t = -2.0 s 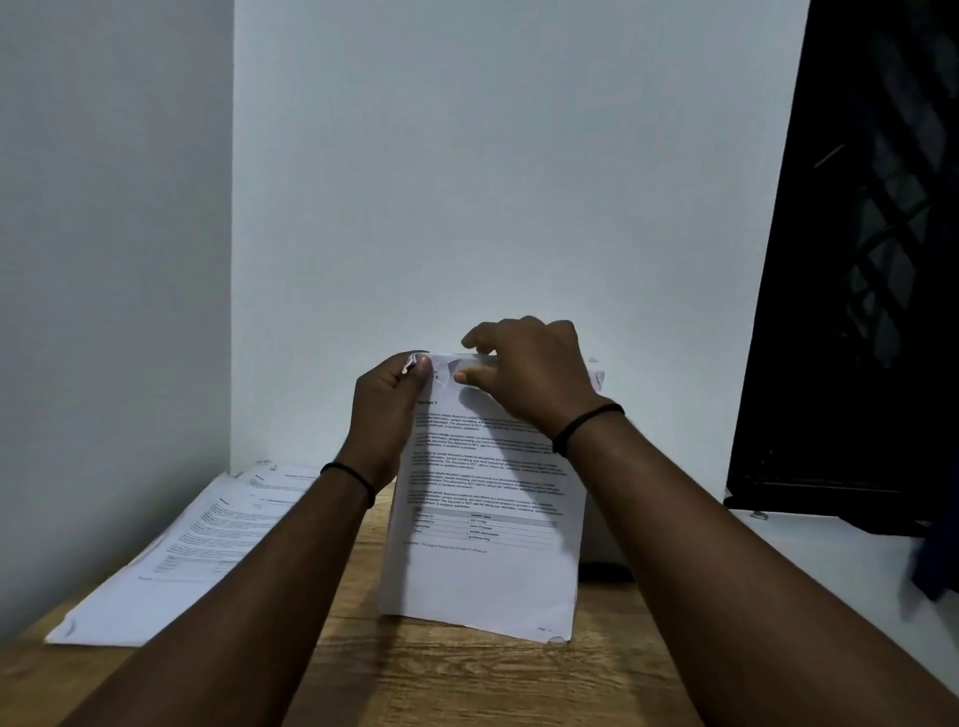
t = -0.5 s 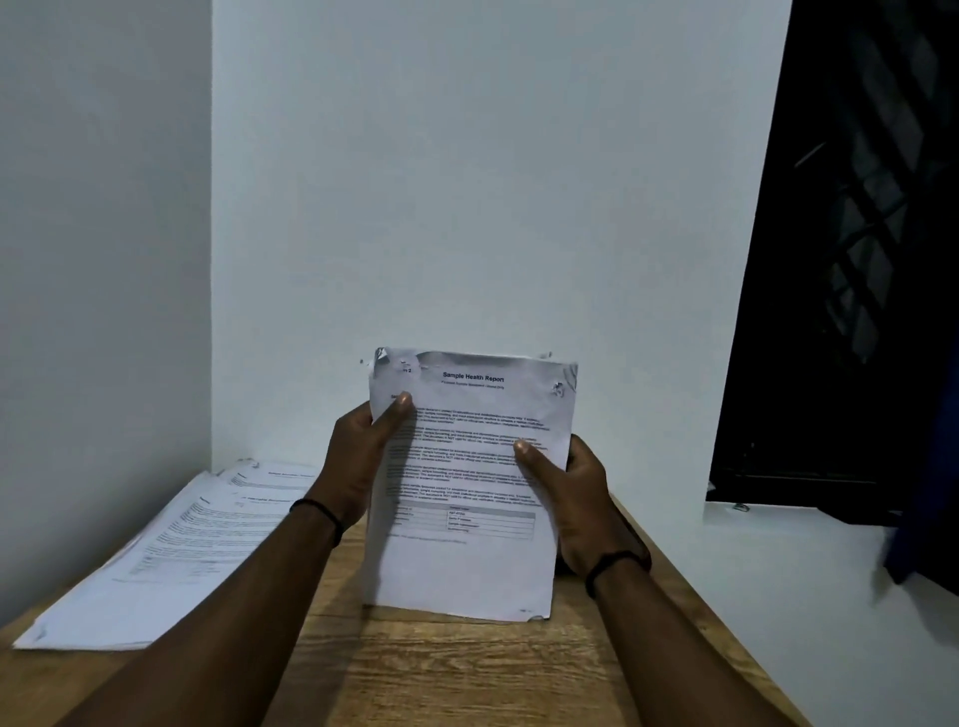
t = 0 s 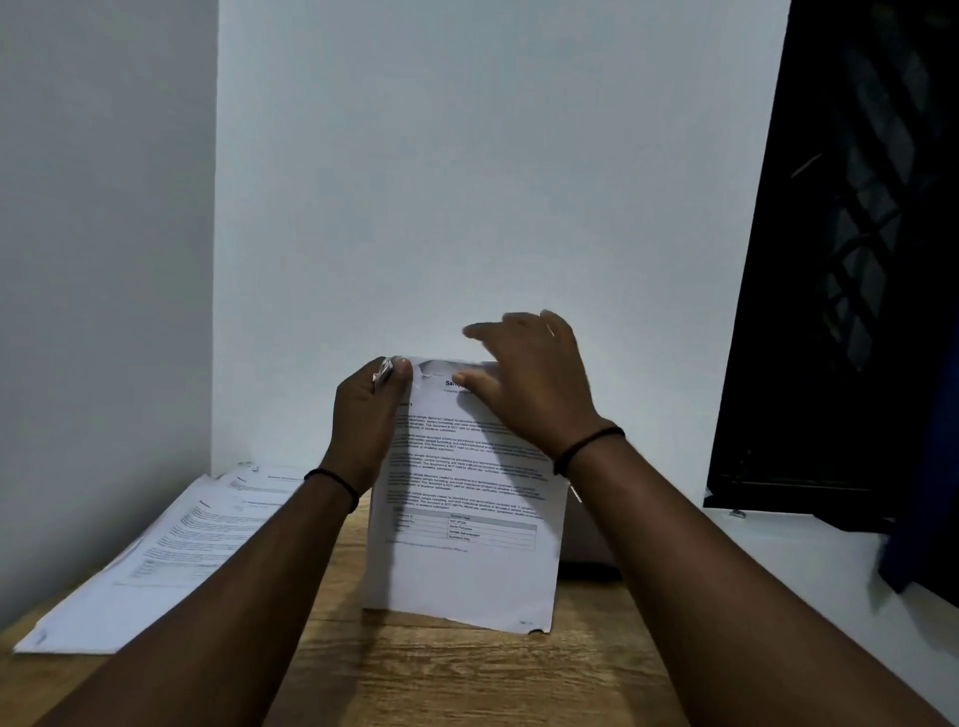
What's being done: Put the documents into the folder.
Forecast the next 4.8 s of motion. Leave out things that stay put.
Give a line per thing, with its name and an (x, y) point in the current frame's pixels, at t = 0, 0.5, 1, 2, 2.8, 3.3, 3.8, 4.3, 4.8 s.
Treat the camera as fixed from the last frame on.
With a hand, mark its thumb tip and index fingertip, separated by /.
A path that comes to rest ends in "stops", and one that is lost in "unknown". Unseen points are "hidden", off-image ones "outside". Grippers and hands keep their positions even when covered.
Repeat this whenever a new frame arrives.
health report paper stack: (470, 492) (468, 493) (467, 497) (462, 508) (458, 509) (461, 514) (458, 511) (467, 473) (464, 547)
left hand: (405, 358)/(419, 382) (402, 352)/(402, 386) (408, 348)/(396, 391) (402, 354)/(392, 395) (403, 359)/(407, 386) (406, 361)/(408, 390) (398, 359)/(390, 394) (396, 336)/(392, 381) (402, 410)/(394, 418)
right hand: (454, 370)/(467, 325) (475, 359)/(487, 372) (540, 372)/(553, 376) (566, 338)/(548, 365) (551, 381)/(552, 383) (552, 384)/(545, 390) (545, 350)/(542, 377) (543, 352)/(548, 373) (520, 404)/(541, 415)

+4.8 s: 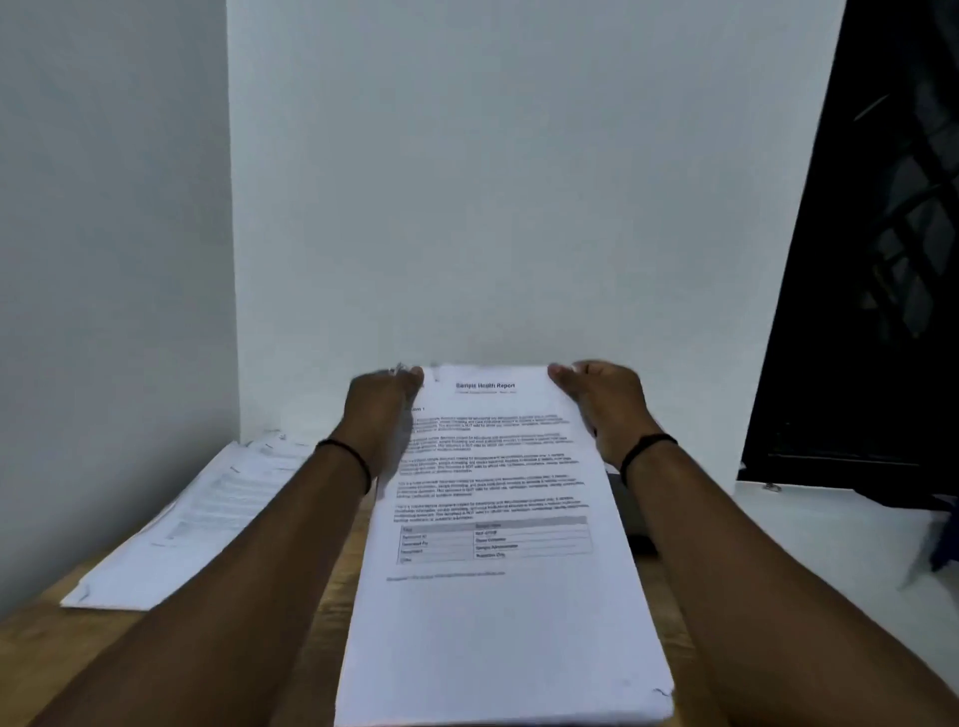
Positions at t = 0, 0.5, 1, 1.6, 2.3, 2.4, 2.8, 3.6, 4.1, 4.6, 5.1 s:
health report paper stack: (491, 517) (473, 617) (477, 624) (449, 635) (457, 624) (461, 622) stops
small blue and silver stapler: hidden (458, 485) (458, 485) (458, 485) (498, 491) (502, 489) (518, 485) (522, 519) (512, 521) (525, 529) (538, 536)
left hand: (426, 377)/(418, 385) (449, 474)/(434, 472) (494, 498)/(475, 517) (465, 509)/(444, 525) (475, 504)/(450, 517) (476, 500)/(451, 512) (478, 500)/(456, 520) (478, 495)/(469, 516) (481, 495)/(483, 504) (473, 486)/(460, 512) (477, 486)/(478, 494)
right hand: (549, 371)/(573, 383) (513, 498)/(518, 506) (512, 495)/(512, 506) (477, 480)/(486, 499) (493, 497)/(510, 508) (502, 496)/(514, 500) (519, 495)/(531, 483) (484, 496)/(500, 521) (476, 507)/(495, 525) (468, 513)/(494, 517) (510, 537)/(521, 517)

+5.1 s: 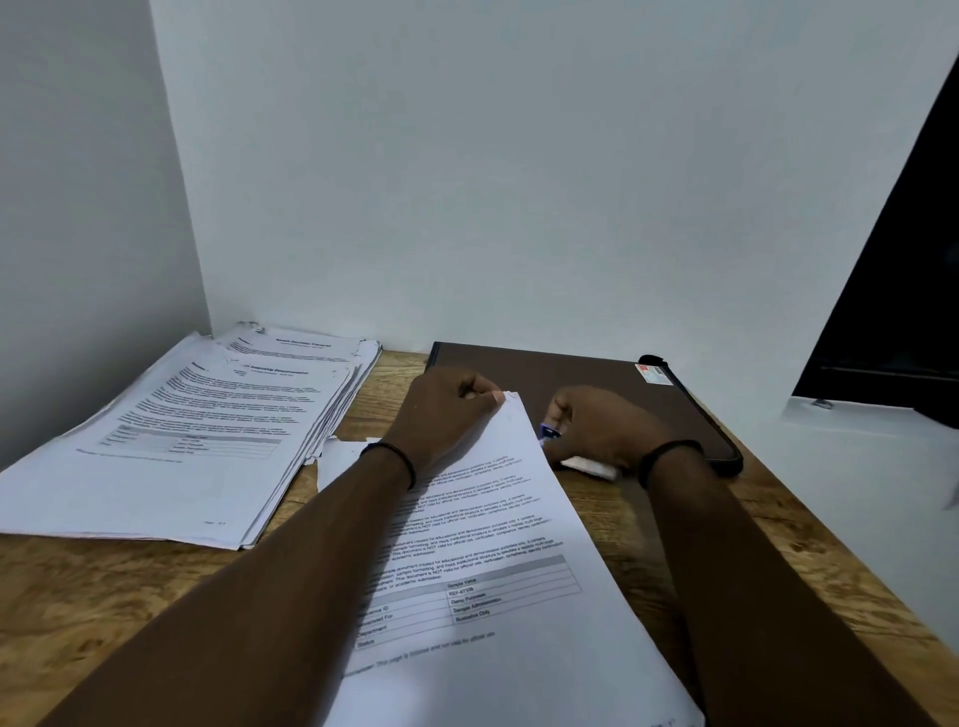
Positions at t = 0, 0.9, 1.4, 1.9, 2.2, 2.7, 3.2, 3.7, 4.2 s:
health report paper stack: (479, 547) (499, 514) (555, 385) (540, 379) stops
internship documentation paper stack: (189, 430) (189, 430) (189, 430) (189, 430) (189, 430) (163, 441) (223, 294) (567, 368) (560, 372)
small blue and silver stapler: (578, 459) (567, 490) (567, 490) (567, 490) (567, 490) (567, 490) (567, 490) hidden hidden
left hand: (496, 393)/(498, 403) (471, 343)/(475, 324) (486, 393)/(486, 380) (433, 369)/(438, 375) (201, 379)/(183, 372) (84, 438)/(70, 434) (122, 323)/(136, 326) (446, 283)/(426, 344) (468, 276)/(479, 278)
right hand: (535, 455)/(550, 431) (540, 388)/(532, 386) (623, 376)/(631, 394) (523, 383)/(535, 419) (352, 426)/(348, 453) (256, 478)/(289, 474) (320, 334)/(347, 319) (624, 329)/(629, 312) (633, 326)/(634, 312)

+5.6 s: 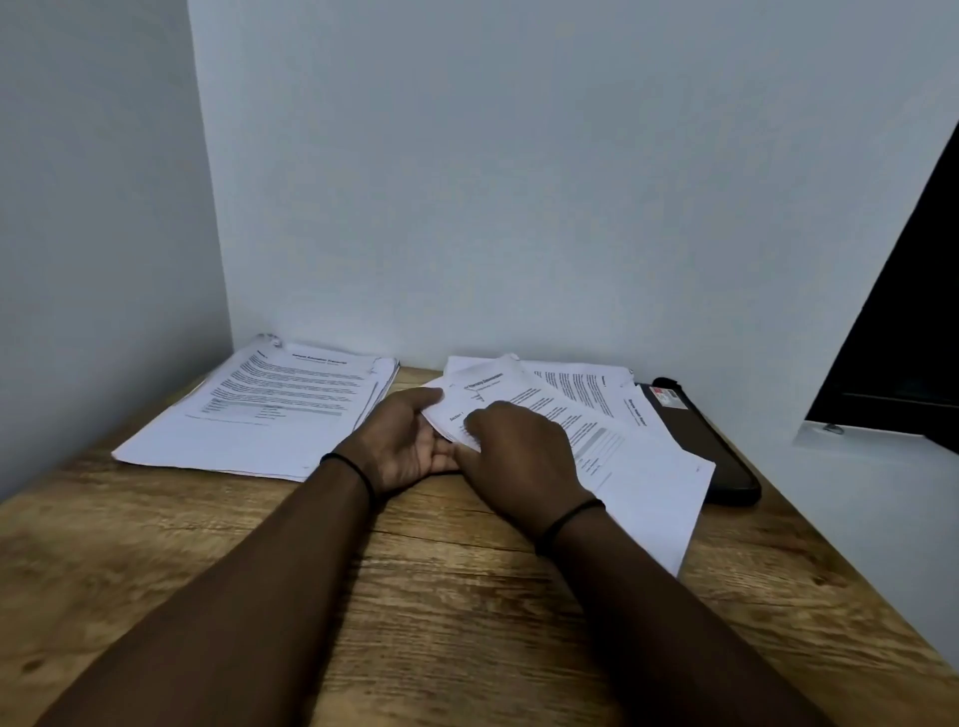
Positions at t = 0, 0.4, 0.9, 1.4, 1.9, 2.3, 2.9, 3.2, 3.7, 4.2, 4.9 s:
left hand: (445, 396)/(474, 405) (439, 399)/(474, 405) (419, 365)/(470, 393) (431, 391)/(465, 404) (430, 391)/(467, 403) (430, 376)/(470, 401) (430, 390)/(466, 404) (429, 388)/(467, 403) (439, 398)/(473, 409) stops
right hand: (453, 434)/(473, 438) (460, 438)/(470, 450) (452, 439)/(472, 456) (548, 408)/(523, 379) (448, 448)/(463, 435) (455, 435)/(475, 448) (521, 406)/(505, 388) (462, 435)/(467, 442) (454, 435)/(469, 442) (548, 389)/(528, 371) (461, 428)/(478, 439)

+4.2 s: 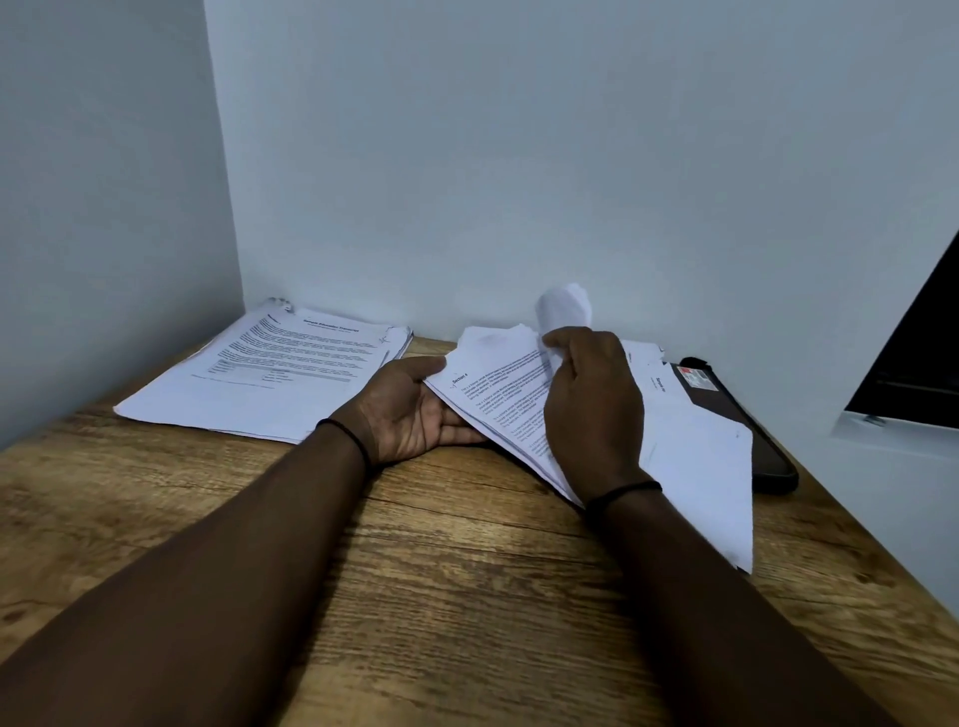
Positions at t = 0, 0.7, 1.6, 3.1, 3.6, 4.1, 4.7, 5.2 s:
internship documentation paper stack: (622, 432) (608, 439) (607, 433) (604, 412) (525, 365) (557, 352) (558, 360) (572, 371)
left hand: (449, 365)/(484, 379) (448, 365)/(487, 379) (445, 360)/(485, 376) (480, 376)/(494, 360) (428, 228)/(447, 225) (488, 209)/(490, 211) (477, 272)/(485, 274) (471, 217)/(491, 244)
right hand: (571, 358)/(550, 339) (474, 397)/(492, 409) (469, 398)/(475, 395) (498, 387)/(500, 365) (608, 282)/(657, 273) (657, 268)/(675, 260) (675, 334)/(675, 325) (699, 317)/(698, 308)

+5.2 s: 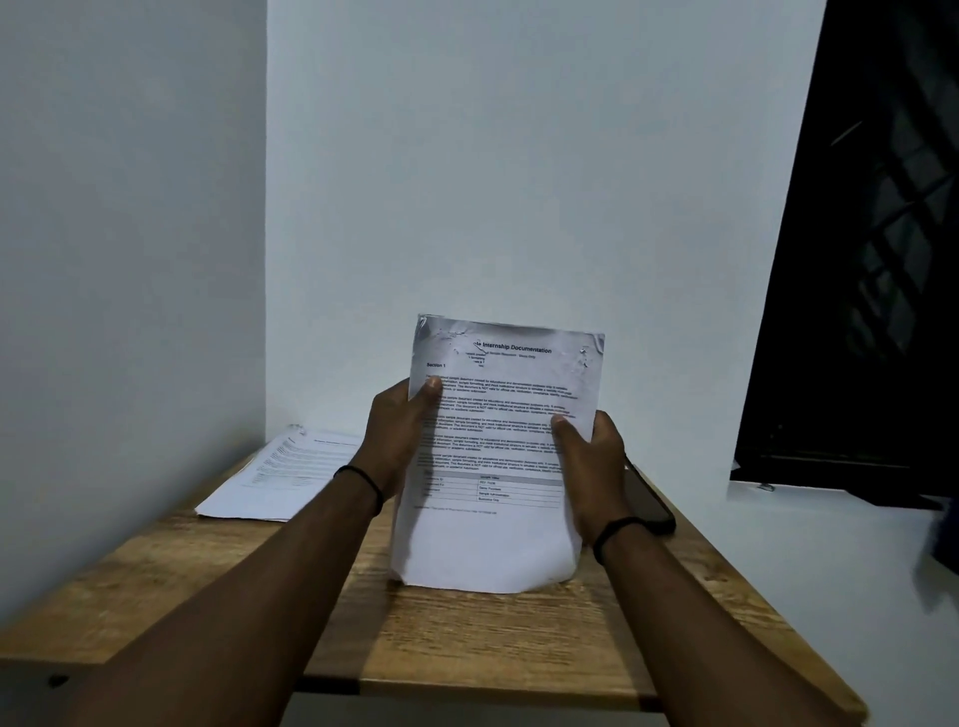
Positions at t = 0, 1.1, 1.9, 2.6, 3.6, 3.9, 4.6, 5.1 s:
internship documentation paper stack: (498, 453) (499, 449) (527, 475) (511, 429) (502, 436) (498, 446) (511, 449) (507, 450)
left hand: (439, 379)/(450, 389) (437, 358)/(446, 371) (433, 385)/(438, 388) (432, 314)/(436, 335) (444, 318)/(444, 338) (440, 324)/(433, 347) (449, 338)/(457, 354) (442, 325)/(457, 334)
right hand: (559, 419)/(561, 414) (550, 430)/(561, 433) (573, 448)/(579, 448) (572, 372)/(575, 372) (564, 404)/(563, 398) (566, 405)/(576, 407) (577, 391)/(592, 394) (482, 328)/(485, 310)

